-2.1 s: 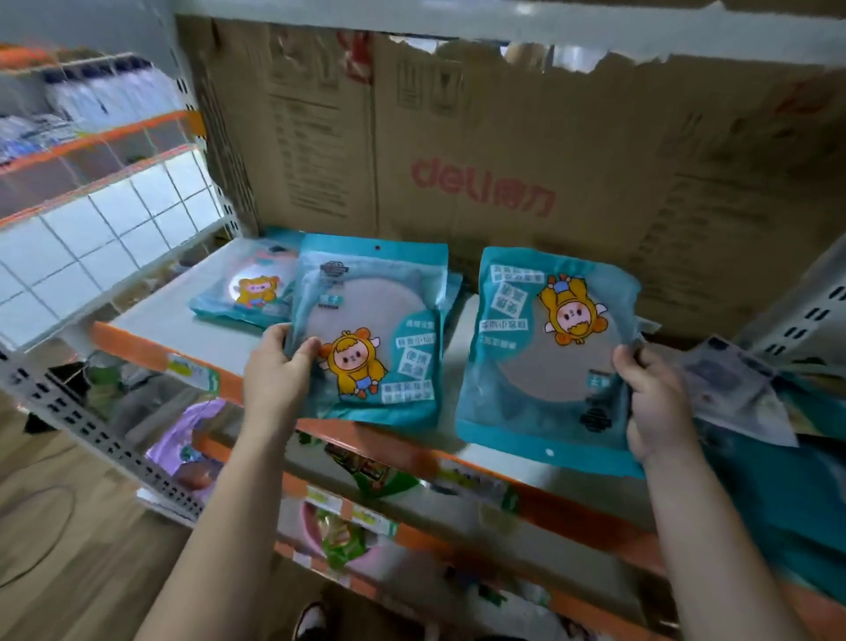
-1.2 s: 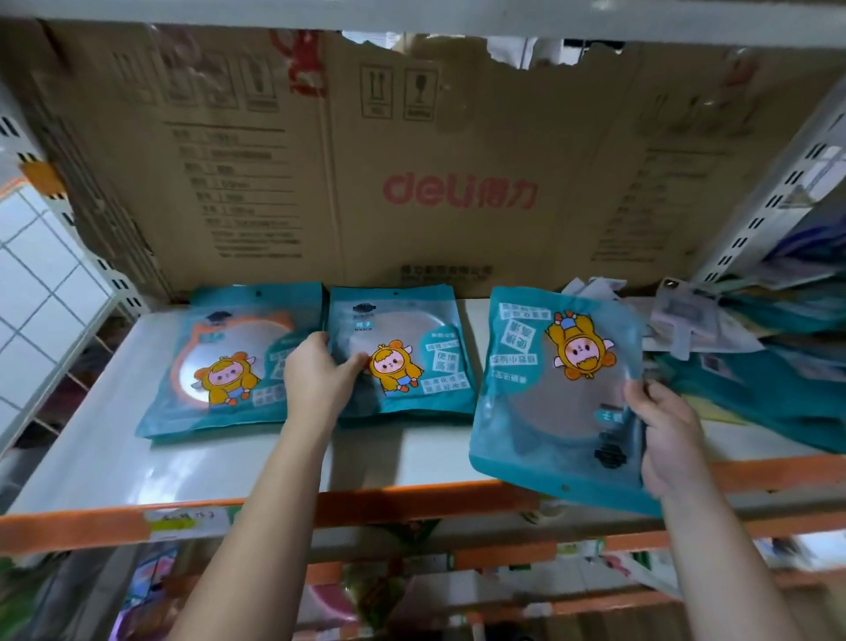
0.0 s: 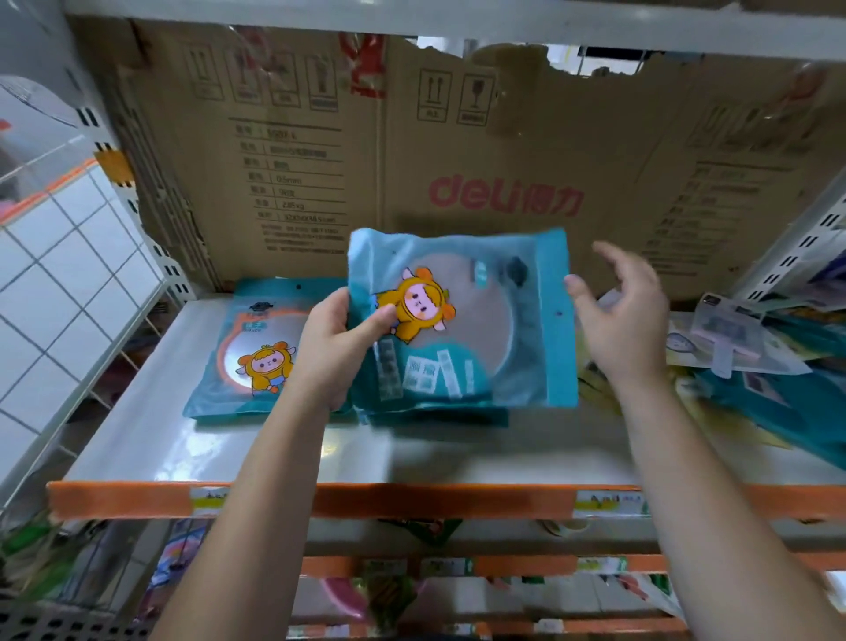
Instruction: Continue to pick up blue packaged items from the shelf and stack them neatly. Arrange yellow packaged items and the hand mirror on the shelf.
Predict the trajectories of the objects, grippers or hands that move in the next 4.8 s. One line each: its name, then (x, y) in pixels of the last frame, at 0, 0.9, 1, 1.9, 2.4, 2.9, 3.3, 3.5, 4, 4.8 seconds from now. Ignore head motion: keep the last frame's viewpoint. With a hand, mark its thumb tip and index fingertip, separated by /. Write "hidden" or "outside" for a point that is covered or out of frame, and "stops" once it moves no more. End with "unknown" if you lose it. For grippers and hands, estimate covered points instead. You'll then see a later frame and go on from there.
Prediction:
teal cartoon mirror packet: (460, 321) (369, 307) (339, 314) (284, 340) (290, 331) stops
left hand: (398, 306)/(391, 298) (255, 338)/(237, 322) (227, 368)/(217, 355) (157, 405)/(166, 396) (251, 360)/(248, 346) (597, 375)/(576, 361) (844, 430)/(792, 410) outside outside outside
right hand: (570, 278)/(594, 245) (415, 317)/(409, 309) (392, 319)/(384, 312) (320, 333)/(338, 316) (405, 322)/(395, 313) (695, 386)/(688, 379) outside outside outside outside

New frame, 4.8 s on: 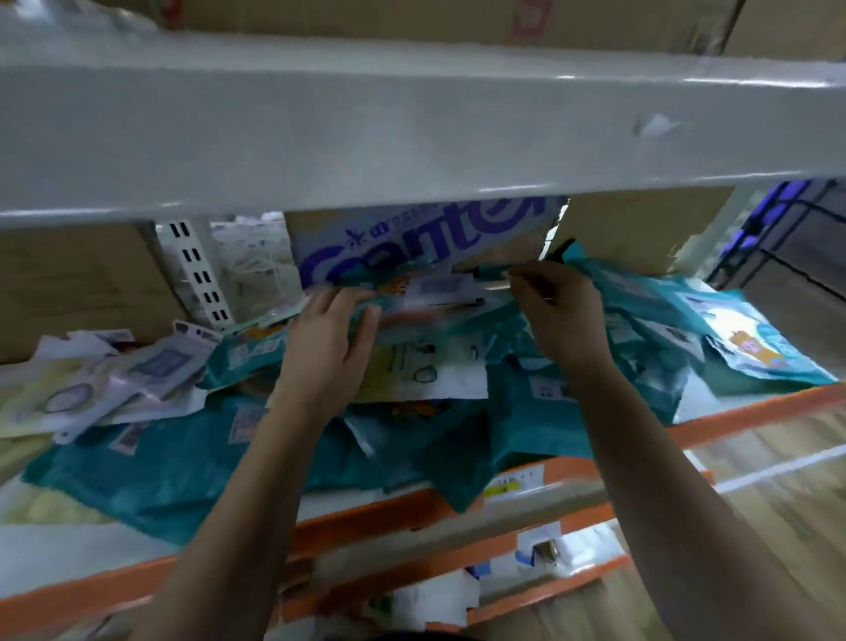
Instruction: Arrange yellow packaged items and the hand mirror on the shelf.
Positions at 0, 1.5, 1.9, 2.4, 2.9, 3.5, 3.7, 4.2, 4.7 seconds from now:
yellow packet with green mirror: (416, 370) (372, 371) (219, 451) outside outside outside outside outside outside
left hand: (374, 304)/(372, 297) (319, 330)/(325, 385) (121, 402)/(163, 422) outside outside outside outside outside outside
right hand: (516, 280)/(519, 292) (523, 339)/(512, 349) (359, 368)/(342, 377) (49, 403)/(24, 405) outside outside outside outside outside

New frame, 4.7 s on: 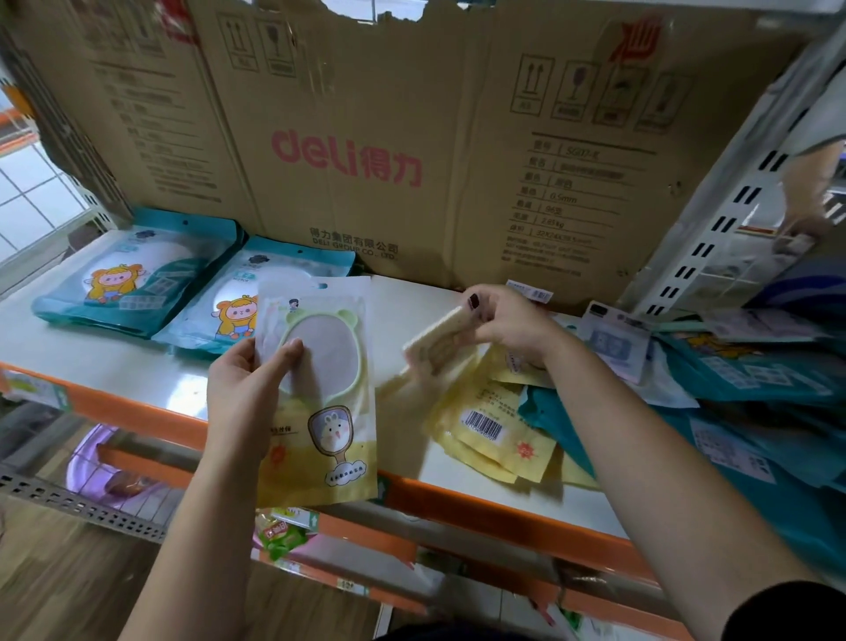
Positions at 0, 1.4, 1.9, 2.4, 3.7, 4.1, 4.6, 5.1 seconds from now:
yellow packet with green mirror: (317, 391) (401, 337) stops
cream square hand mirror: (436, 344) (596, 383) (607, 379) (622, 386) (598, 372) (601, 368) stops
left hand: (299, 342)/(293, 331) (394, 313)/(376, 307) (412, 324)/(405, 302) (488, 343)/(467, 334) (451, 362)/(449, 349) (452, 369)/(452, 356) (461, 371)/(458, 359) (472, 363)/(470, 372)
right hand: (459, 344)/(458, 323) (621, 358)/(612, 337) (631, 345)/(629, 332) (646, 349)/(643, 335) (611, 350)/(628, 325) (611, 353)/(631, 323) (617, 358)/(614, 346) (608, 377)/(603, 365)

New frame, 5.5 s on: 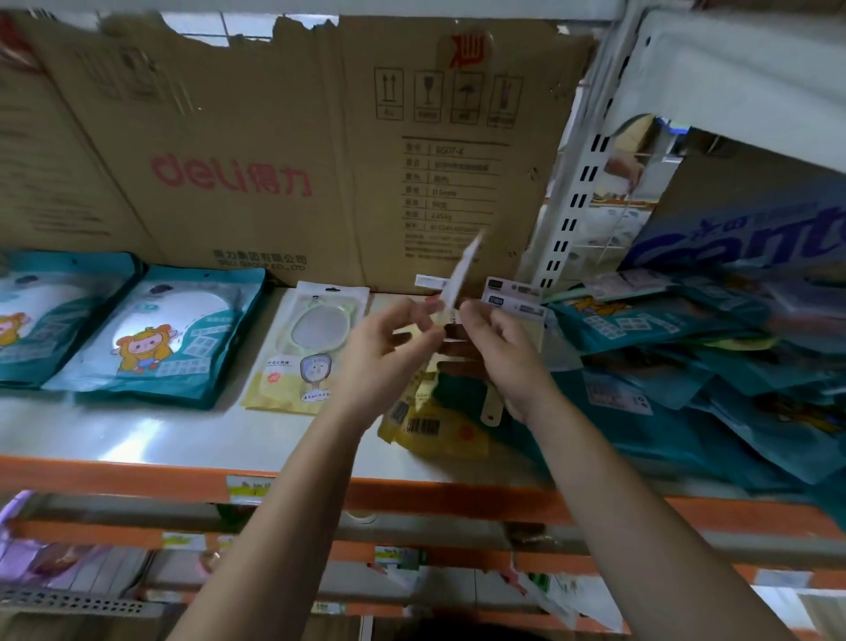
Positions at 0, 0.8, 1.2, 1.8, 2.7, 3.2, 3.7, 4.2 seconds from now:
yellow packet with white mirror: (436, 337) (525, 375) (525, 379) (374, 367) (268, 341) (178, 339) stops
yellow packet with pink mirror: (436, 420) (423, 411) (358, 391) (216, 357) (179, 335) (224, 320) (323, 317) (334, 339)
left hand: (445, 329)/(437, 340) (426, 377)/(416, 383) (335, 386)/(336, 353) (220, 330)/(209, 325) (153, 315)/(153, 303) (201, 284)/(205, 284) (301, 292)/(325, 285) (214, 348)/(223, 328)
right hand: (463, 305)/(448, 302) (547, 328)/(540, 310) (538, 330)/(526, 314) (408, 322)/(407, 312) (326, 314)/(352, 305) (298, 283)/(284, 280) (317, 269)/(331, 270) (346, 297)/(351, 293)

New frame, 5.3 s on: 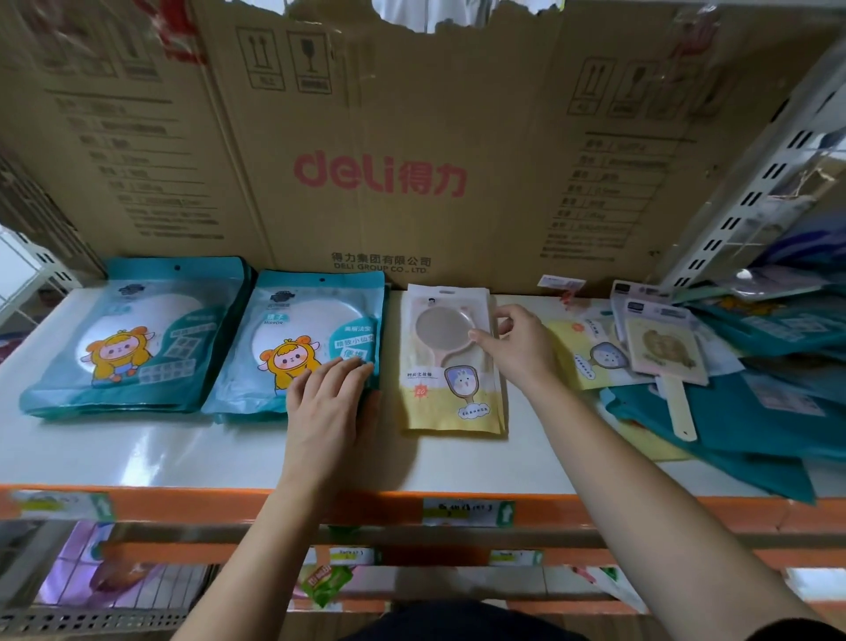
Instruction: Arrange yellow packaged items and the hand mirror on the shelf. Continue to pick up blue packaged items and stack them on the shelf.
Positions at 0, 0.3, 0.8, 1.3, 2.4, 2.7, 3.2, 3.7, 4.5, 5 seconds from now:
left hand: (367, 390)/(364, 373) (417, 371)/(411, 355) (650, 417)/(634, 394) outside outside outside outside outside outside outside
right hand: (471, 333)/(492, 316) (529, 344)/(530, 333) (773, 413)/(766, 394) outside outside outside outside outside outside outside

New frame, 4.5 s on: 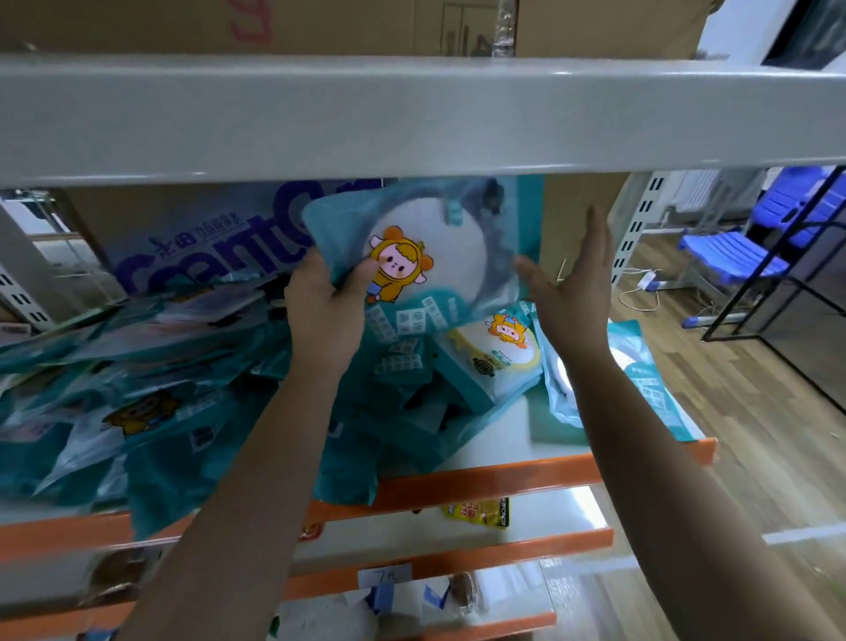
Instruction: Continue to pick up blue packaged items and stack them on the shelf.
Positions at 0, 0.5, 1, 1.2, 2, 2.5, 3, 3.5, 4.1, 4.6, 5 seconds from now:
teal packet with cat-ear mirror: (423, 258) (475, 283) (475, 337) (470, 344) (465, 338) (269, 341) outside outside outside outside outside
teal packet with cat-ear mirror: (628, 381) (628, 381) (628, 381) (599, 374) (606, 359) (472, 317) (37, 454) outside outside outside outside
left hand: (370, 259)/(361, 245) (401, 304)/(396, 283) (431, 338)/(439, 328) (424, 345)/(431, 337) (418, 328)/(421, 327) (175, 360)/(188, 362) outside outside outside outside outside
right hand: (512, 256)/(577, 215) (519, 315)/(507, 314) (579, 341)/(569, 346) (604, 374)/(637, 384) (660, 349)/(653, 350) (538, 315)/(520, 321) (112, 428)/(108, 438) outside outside outside outside

